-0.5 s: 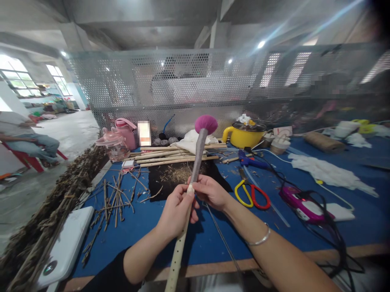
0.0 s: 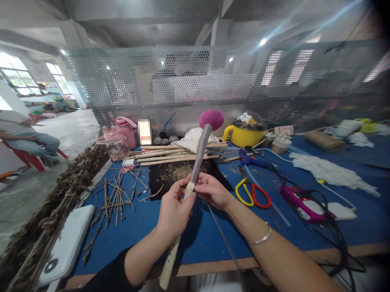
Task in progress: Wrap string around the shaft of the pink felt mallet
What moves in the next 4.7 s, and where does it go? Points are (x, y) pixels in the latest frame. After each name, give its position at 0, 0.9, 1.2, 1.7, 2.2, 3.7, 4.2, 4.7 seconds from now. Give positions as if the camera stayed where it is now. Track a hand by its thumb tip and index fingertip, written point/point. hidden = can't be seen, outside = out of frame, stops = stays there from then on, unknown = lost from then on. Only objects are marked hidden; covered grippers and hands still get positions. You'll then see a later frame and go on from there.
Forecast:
left hand: (195, 192)/(190, 183) (196, 191)/(197, 189) (197, 195)/(191, 186) (195, 190)/(195, 190) (197, 193)/(192, 188) (197, 191)/(193, 192) (196, 192)/(192, 191) (196, 195)/(189, 191)

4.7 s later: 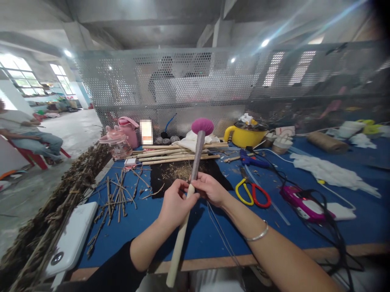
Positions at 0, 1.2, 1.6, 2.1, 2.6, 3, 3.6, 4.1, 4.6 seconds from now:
thin grey string: (220, 231) (219, 231) (219, 230) (218, 230) (216, 223) stops
left hand: (197, 193)/(190, 189) (195, 187)/(192, 192) (194, 196)/(189, 191) (194, 190)/(189, 191) (196, 189)/(195, 196) (196, 194)/(189, 197) (198, 192)/(190, 188) (194, 185)/(193, 196) (197, 193)/(189, 197)

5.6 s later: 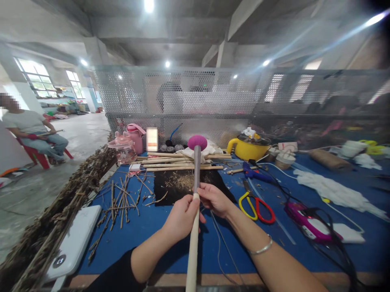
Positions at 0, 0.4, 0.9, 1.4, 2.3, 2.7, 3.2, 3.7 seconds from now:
left hand: (199, 198)/(200, 208) (198, 204)/(191, 205) (197, 200)/(192, 203) (200, 198)/(198, 205) (199, 195)/(197, 202) (200, 199)/(193, 203) (199, 204)/(193, 205) (201, 199)/(200, 204)

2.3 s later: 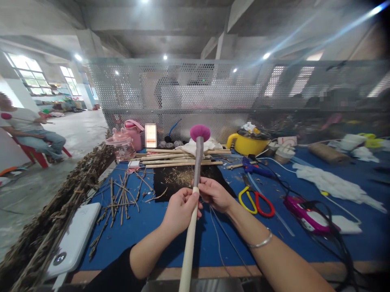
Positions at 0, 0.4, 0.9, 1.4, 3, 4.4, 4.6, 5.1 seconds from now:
pink-headed wooden mallet: (196, 187) (195, 186) (195, 187) (197, 187) (162, 177) (165, 171) stops
thin grey string: (224, 232) (223, 232) (224, 233) (225, 233) (242, 250) (185, 200) (184, 199) (183, 205)
left hand: (199, 191)/(198, 198) (200, 195)/(194, 199) (200, 199)/(193, 201) (201, 195)/(201, 200) (170, 173)/(171, 177) (169, 170)/(172, 178) stops

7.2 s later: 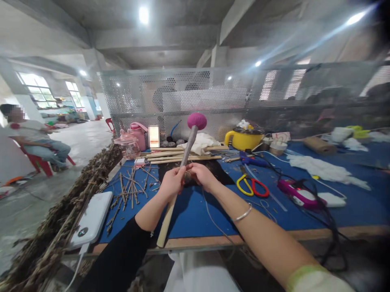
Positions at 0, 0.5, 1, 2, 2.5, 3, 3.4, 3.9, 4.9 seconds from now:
pink-headed wooden mallet: (182, 169) (185, 170) (195, 176) (195, 173) (198, 179) (200, 180) (201, 178) (199, 180) (199, 183)
thin grey string: (210, 214) (214, 217) (218, 223) (219, 206) (218, 207) (221, 209) stops
left hand: (186, 166)/(188, 176) (181, 163)/(185, 162) (202, 180)/(193, 175) (202, 175)/(194, 181) (204, 179)/(201, 187) (205, 180)/(199, 190) (208, 181)/(202, 192) (209, 185)/(201, 195) (207, 189)/(200, 197)
right hand: (188, 173)/(186, 172) (188, 170)/(192, 174) (194, 175)/(195, 179) (193, 171)/(195, 177) (199, 177)/(200, 182) (201, 178)/(203, 182) (201, 176)/(201, 182) (199, 179)/(201, 184) (199, 180)/(202, 185)

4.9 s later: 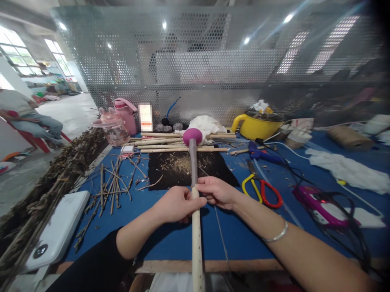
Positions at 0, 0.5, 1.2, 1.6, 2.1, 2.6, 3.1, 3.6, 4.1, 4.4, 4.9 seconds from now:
thin grey string: (221, 232) (222, 231) (224, 233) (225, 233) (225, 233) (226, 229) (226, 232) (228, 236) (226, 229) (228, 233) (228, 236)
left hand: (205, 200)/(194, 206) (208, 198)/(203, 207) (206, 201)/(199, 209) (206, 197)/(199, 207) (205, 204)/(192, 209) (204, 201)/(189, 205) (206, 201)/(197, 210) (208, 200)/(196, 207) (206, 194)/(189, 202) (207, 192)/(200, 210) (208, 200)/(202, 209)

